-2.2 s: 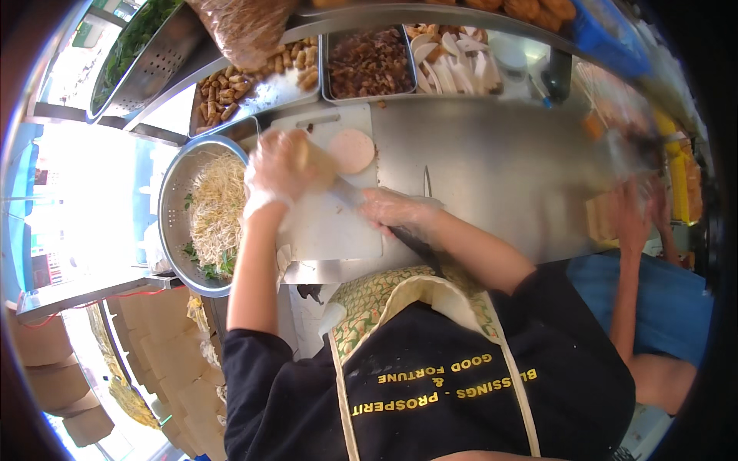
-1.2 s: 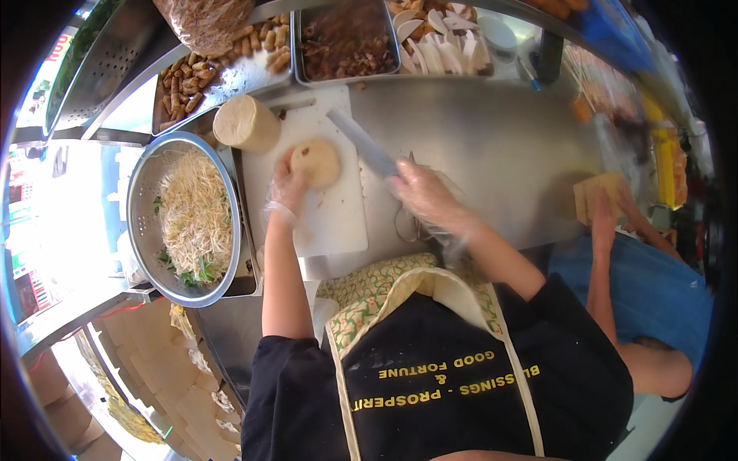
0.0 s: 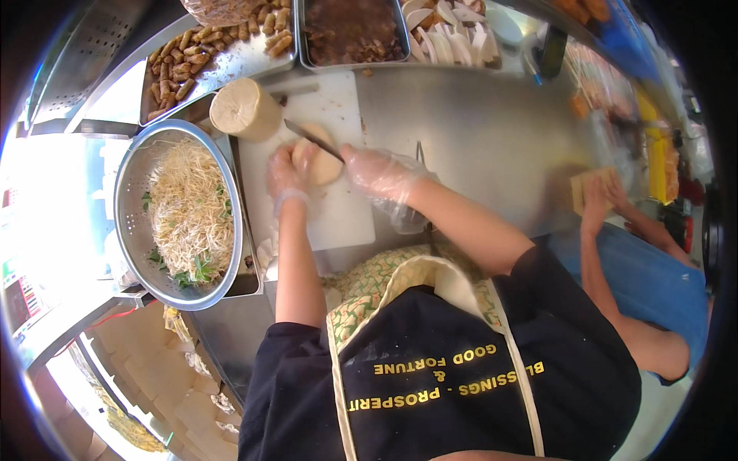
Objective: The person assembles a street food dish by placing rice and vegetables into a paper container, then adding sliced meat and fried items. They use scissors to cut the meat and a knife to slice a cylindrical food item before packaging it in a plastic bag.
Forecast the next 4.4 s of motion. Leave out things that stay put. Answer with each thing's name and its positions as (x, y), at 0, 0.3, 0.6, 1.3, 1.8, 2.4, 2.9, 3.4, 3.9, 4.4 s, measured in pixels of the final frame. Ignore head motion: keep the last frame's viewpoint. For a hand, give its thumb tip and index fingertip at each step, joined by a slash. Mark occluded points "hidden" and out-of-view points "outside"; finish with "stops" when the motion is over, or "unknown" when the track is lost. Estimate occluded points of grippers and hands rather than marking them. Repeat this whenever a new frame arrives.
cleaver with black handle: (327, 149) (338, 164) (325, 155) (324, 155) (321, 162) (339, 170) (353, 185) (368, 202) stops
pork roll slice: (317, 157) (320, 161) (318, 158) (317, 157) (317, 151) (331, 143) stops
small clear plastic bag: hidden hidden hidden hidden hidden hidden hidden hidden (493, 53) (504, 69)
clear disposable glove: (386, 179) (401, 207) (385, 194) (386, 186) (376, 200) (396, 210) (398, 199) (379, 117) stops
left hand: (313, 148)/(293, 148) (311, 150)/(295, 154) (312, 152)/(299, 156) (308, 152)/(296, 157) (310, 160)/(297, 160) (289, 159)/(260, 138) (348, 133)/(337, 128) (344, 94)/(328, 99) (256, 132)/(253, 124) (255, 138)/(254, 128)
right hand: (355, 164)/(356, 165) (370, 186)/(371, 186) (353, 173)/(356, 175) (348, 174)/(352, 171) (344, 179)/(350, 184) (359, 196)/(358, 186) (381, 176)/(358, 164) (501, 91)/(498, 89) (491, 67)/(490, 65) (514, 67)/(511, 67)

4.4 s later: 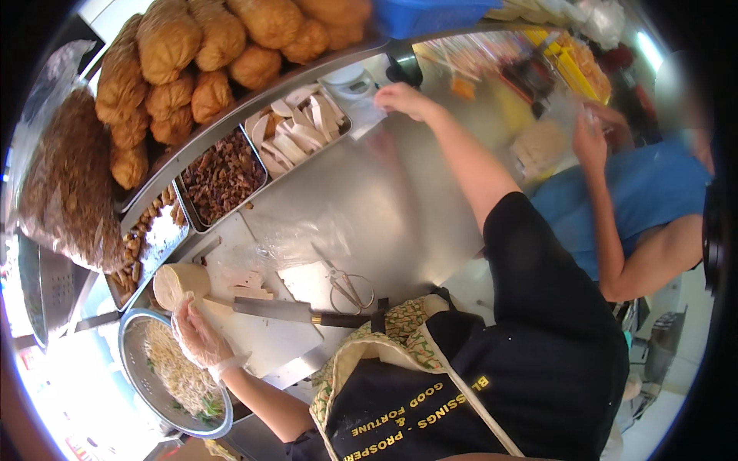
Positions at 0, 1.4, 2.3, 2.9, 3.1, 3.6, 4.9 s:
small clear plastic bag: (367, 113) (343, 249) (338, 254) (333, 249) (333, 247) (336, 237) (300, 253)
small clear plastic bag: hidden (341, 292) (349, 271) (344, 277) stops
left hand: (191, 307)/(188, 298) (299, 260)/(291, 256) (311, 285)/(308, 278) (331, 294)/(313, 283) (335, 290)/(319, 283) (315, 274)/(312, 273) (253, 287)/(259, 270)
right hand: (374, 104)/(373, 106) (362, 255)/(373, 250) (349, 280)/(359, 284) (331, 295)/(354, 281) (323, 308)/(340, 284) (357, 279)/(345, 282) (346, 275)/(321, 242)

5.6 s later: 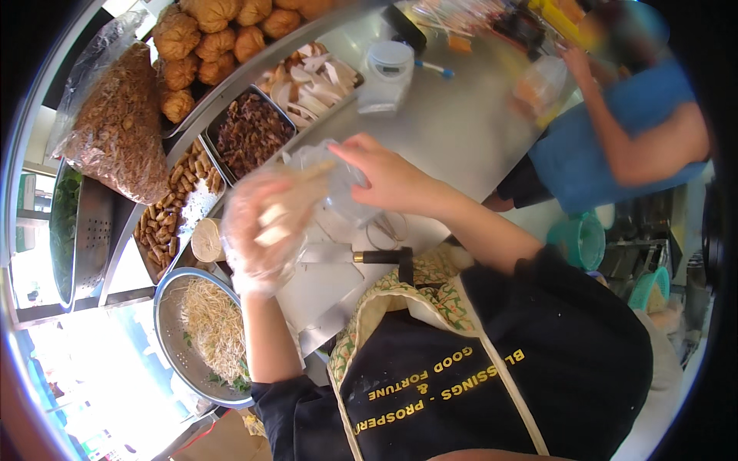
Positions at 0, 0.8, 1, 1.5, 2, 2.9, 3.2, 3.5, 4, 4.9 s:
pork roll slice: (277, 221) (322, 180) (331, 172) (345, 161) (351, 150) (479, 87) (479, 87) hidden hidden hidden
small clear plastic bag: (329, 179) (336, 191) (340, 190) (341, 176) (353, 168) (470, 93) (470, 93) hidden hidden hidden
small clear plastic bag: (377, 187) (377, 187) (377, 187) (377, 187) (377, 187) (377, 187) (370, 187) (370, 187) (371, 115) (375, 97)
left hand: (302, 210)/(285, 184) (336, 187)/(331, 179) (345, 187)/(341, 182) (336, 172)/(331, 158) (316, 143)/(311, 140) (272, 265)/(271, 255) (264, 260)/(256, 251) (283, 249)/(275, 240) (293, 252)/(284, 239) (277, 244)/(268, 235)
right hand: (356, 190)/(329, 146) (348, 178)/(334, 164) (357, 180)/(354, 176) (369, 160)/(340, 151) (377, 136)/(349, 127) (410, 156)/(400, 143) (403, 172)/(410, 158) (396, 184)/(399, 161) (404, 104)/(399, 98) (371, 130)/(365, 127)

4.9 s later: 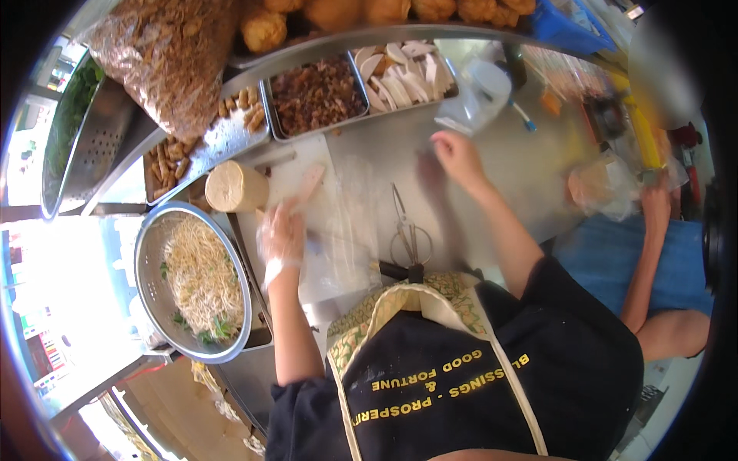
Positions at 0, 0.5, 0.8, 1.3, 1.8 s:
small pork roll end piece: (310, 181) (299, 158) (298, 166) (300, 176) (300, 176)
clear disposable glove: (352, 219) (360, 208) (360, 207) (359, 193) (375, 186)
left hand: (299, 215)/(292, 202) (301, 147)/(297, 148) (300, 162)/(283, 160) (355, 245)/(353, 218) (411, 225)/(413, 215)
right hand: (439, 143)/(434, 137) (364, 288)/(352, 265) (361, 278)/(352, 270) (382, 249)/(380, 243) (399, 189)/(390, 170)

